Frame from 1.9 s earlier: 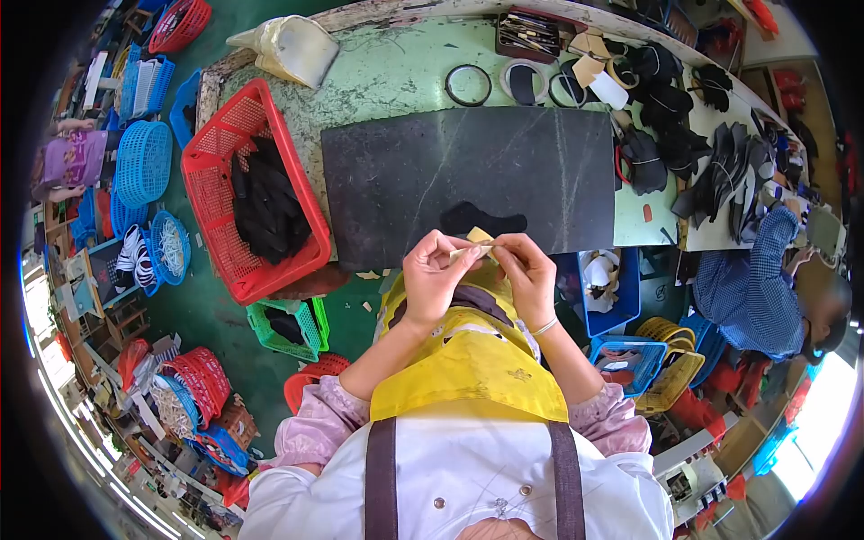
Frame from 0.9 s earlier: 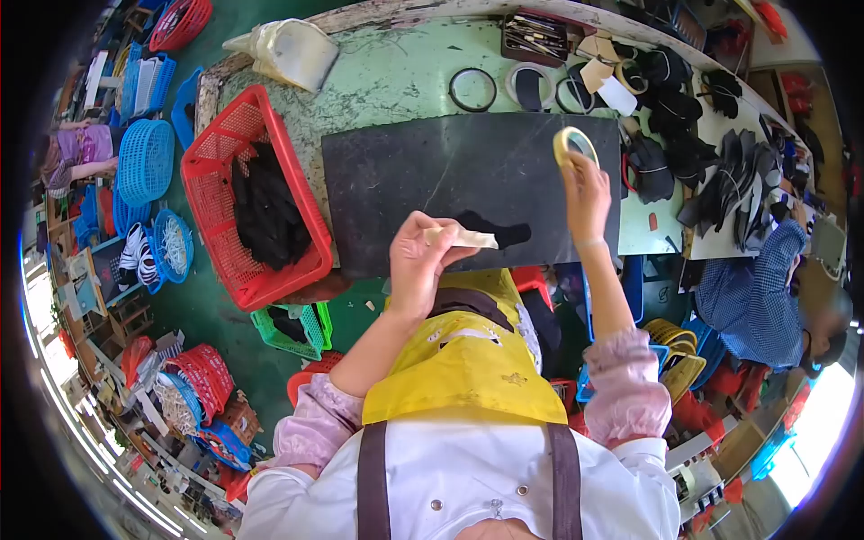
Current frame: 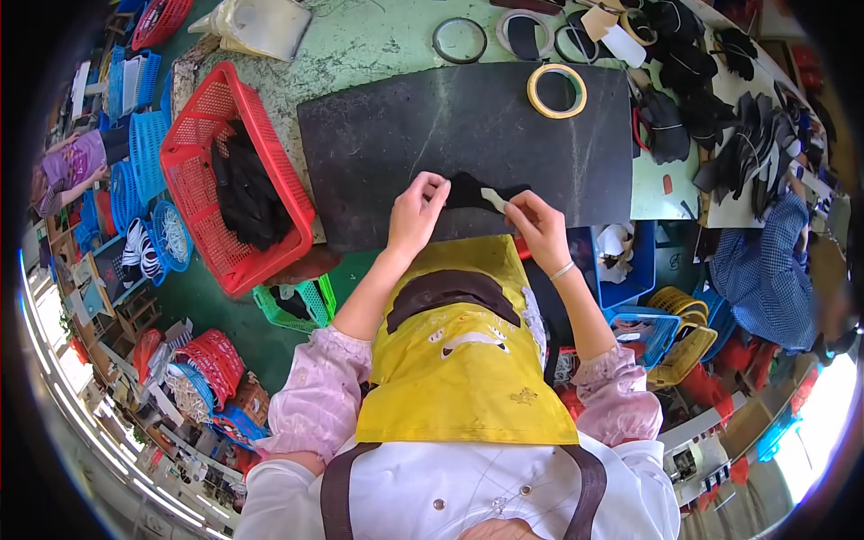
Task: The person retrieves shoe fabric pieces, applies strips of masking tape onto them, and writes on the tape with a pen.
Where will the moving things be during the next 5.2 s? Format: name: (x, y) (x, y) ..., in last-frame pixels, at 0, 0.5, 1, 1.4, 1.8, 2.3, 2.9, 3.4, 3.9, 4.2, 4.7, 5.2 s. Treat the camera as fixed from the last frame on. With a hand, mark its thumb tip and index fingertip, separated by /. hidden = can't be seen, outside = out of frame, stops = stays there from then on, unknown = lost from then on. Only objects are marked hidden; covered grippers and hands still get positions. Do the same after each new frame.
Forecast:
black and silver pen: hidden hidden hidden hidden hidden hidden hidden hidden outside outside (488, 180) (489, 207)
left hand: (452, 195)/(446, 202) (463, 199)/(453, 205) (476, 222)/(471, 195) (485, 241)/(495, 199) (479, 243)/(487, 213) (476, 241)/(488, 211) (471, 244)/(484, 209) (489, 236)/(499, 207) (459, 232)/(469, 216) (450, 233)/(458, 231) (465, 229)/(474, 205) (460, 224)/(472, 204)
right hand: (509, 209)/(510, 214) (500, 204)/(505, 208) (503, 197)/(520, 209) (511, 262)/(508, 256) (496, 228)/(494, 220) (498, 232)/(496, 221) (676, 253)/(672, 246) (649, 232)/(645, 236) outside outside (521, 172)/(509, 176) (479, 203)/(482, 206)

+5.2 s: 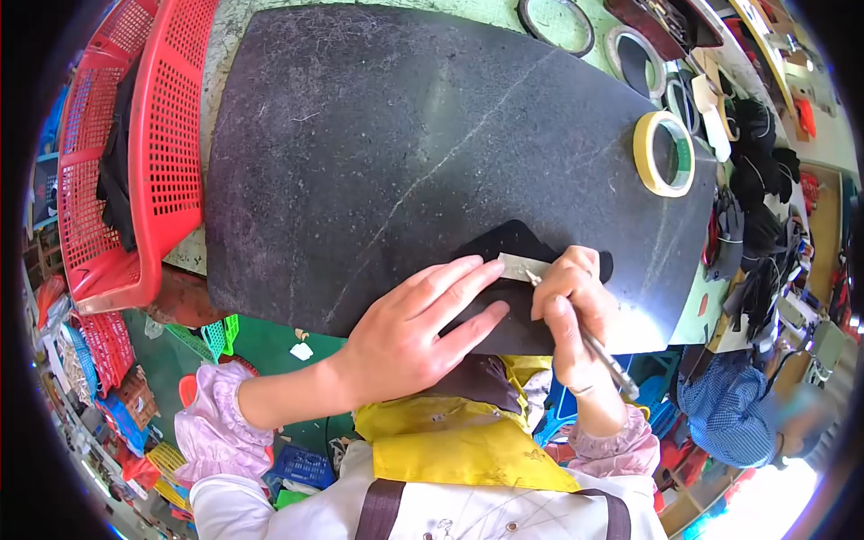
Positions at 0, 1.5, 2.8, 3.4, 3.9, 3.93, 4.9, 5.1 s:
black and silver pen: (583, 336) (570, 320) (585, 327) (598, 324) (603, 327) (605, 326) (615, 334) (608, 335)
left hand: (464, 327)/(503, 299) (475, 327)/(494, 302) (475, 324)/(511, 275) (474, 322)/(518, 281) unknown
right hand: (534, 307)/(532, 314) (523, 287)/(520, 301) (537, 292)/(531, 306) (555, 291)/(548, 307) (557, 291)/(550, 306) (558, 291)/(551, 307) (567, 310)/(558, 324) (561, 303)/(553, 318)

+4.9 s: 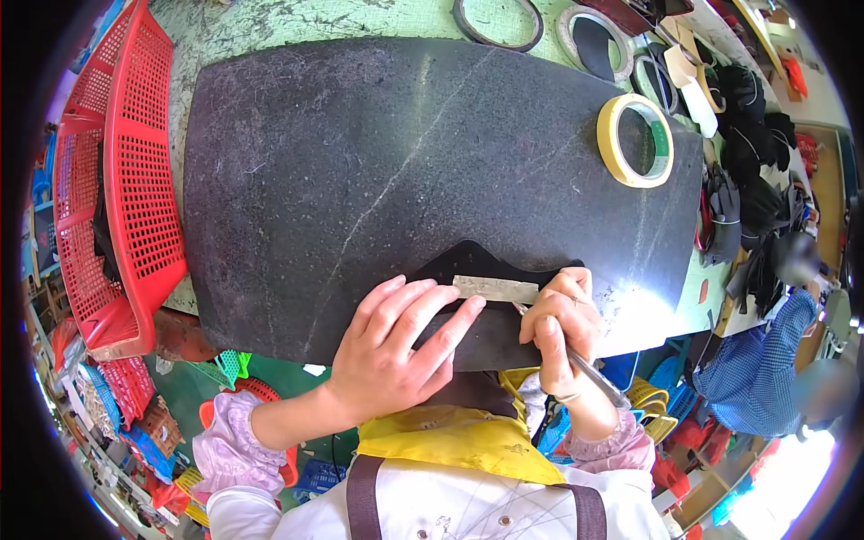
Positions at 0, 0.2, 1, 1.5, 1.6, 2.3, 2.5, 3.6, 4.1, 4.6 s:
black and silver pen: (572, 356) (565, 356) (568, 360) (579, 363) (579, 365) (593, 364) (634, 369) (567, 406) (569, 406) (575, 404)
right hand: (527, 328)/(521, 342) (522, 321)/(517, 335) (544, 316)/(534, 326) (555, 334)/(548, 339) (546, 338)/(543, 339) (562, 333)/(551, 344) (611, 346)/(597, 359) (539, 388)/(536, 382) (541, 386)/(540, 382) (548, 376)/(549, 377)

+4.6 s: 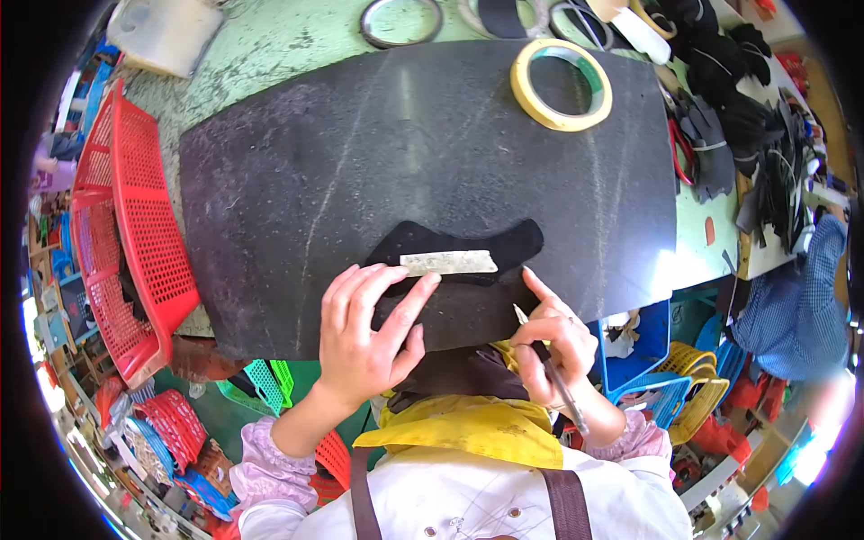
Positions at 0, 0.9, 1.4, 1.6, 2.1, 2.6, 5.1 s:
black and silver pen: (551, 370) (501, 319) (500, 318) (497, 319) (498, 317) (550, 309) (501, 319)
right hand: (517, 343)/(513, 343) (449, 289)/(449, 302) (451, 288)/(448, 301) (449, 288)/(446, 299) (451, 288)/(448, 301) (508, 290)/(495, 305) (456, 288)/(452, 304)

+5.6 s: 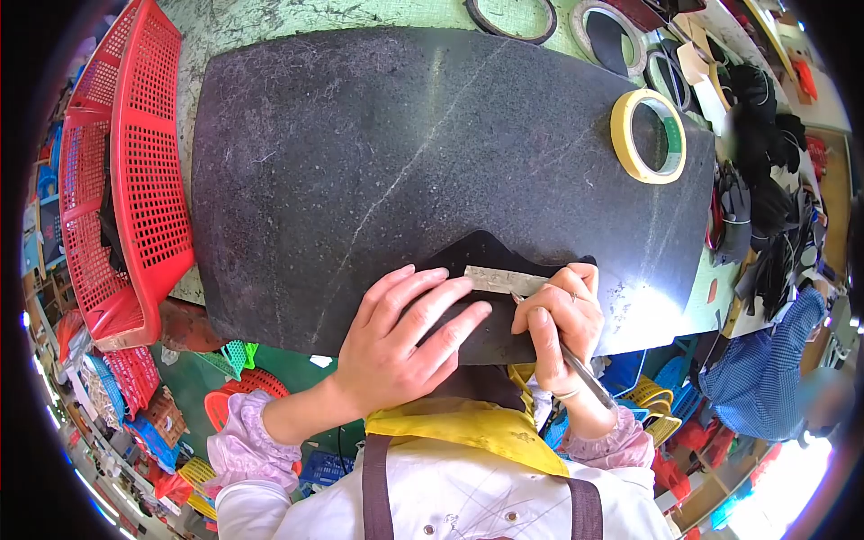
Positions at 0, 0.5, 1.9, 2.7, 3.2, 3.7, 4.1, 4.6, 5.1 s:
yellow masking tape roll: (648, 136) (648, 136) (648, 136) (623, 128) (654, 56) (632, 45) stops
black and silver pen: (564, 352) (596, 333) (679, 361) (711, 316) (690, 368) (717, 392) (729, 331) (681, 223) (689, 195)
L-shaped black fabric piece: hidden hidden hidden hidden hidden (654, 286) (688, 284) (481, 257) (506, 264)
heart-shaped black fabric piece: hidden hidden hidden hidden hidden hidden (690, 310) (645, 156) (645, 156)
left hand: (447, 332)/(480, 302) (433, 342)/(451, 330) unknown
right hand: (523, 313)/(515, 329) (574, 326)/(559, 325) (692, 355)/(694, 354) (729, 302)/(738, 303) (712, 352)/(720, 356) (731, 374)/(739, 381) (734, 345)/(760, 333) (678, 222)/(703, 207) (712, 210)/(727, 185)

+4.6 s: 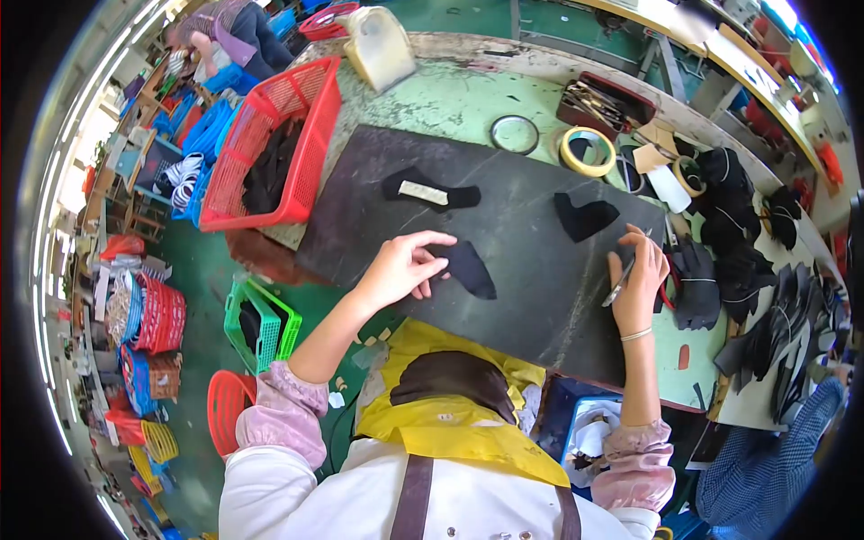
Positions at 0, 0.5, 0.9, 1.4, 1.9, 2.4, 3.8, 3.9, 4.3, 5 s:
yellow masking tape roll: (587, 151) (587, 151) (583, 147) (472, 316) (463, 344) (460, 363) (476, 298) (474, 295) (473, 296) (489, 298)
black and silver pen: (625, 273) (631, 250) stops
L-shaped black fabric piece: (466, 266) (478, 272) (460, 265) (447, 259) stops
left hand: (446, 272)/(451, 256) (470, 294)/(479, 284) (451, 289)/(470, 277) (421, 322)/(436, 303) (431, 337)/(441, 311) (427, 344)/(433, 335) (402, 304)/(420, 269) stops
right hand: (611, 262)/(623, 243) (643, 252)/(646, 225) (581, 151)/(592, 148) (470, 308)/(484, 306) (453, 344)/(469, 341) (445, 367)/(461, 355) (447, 268)/(460, 274) (443, 261)/(458, 268) (441, 254)/(459, 266) (463, 257)/(478, 256)

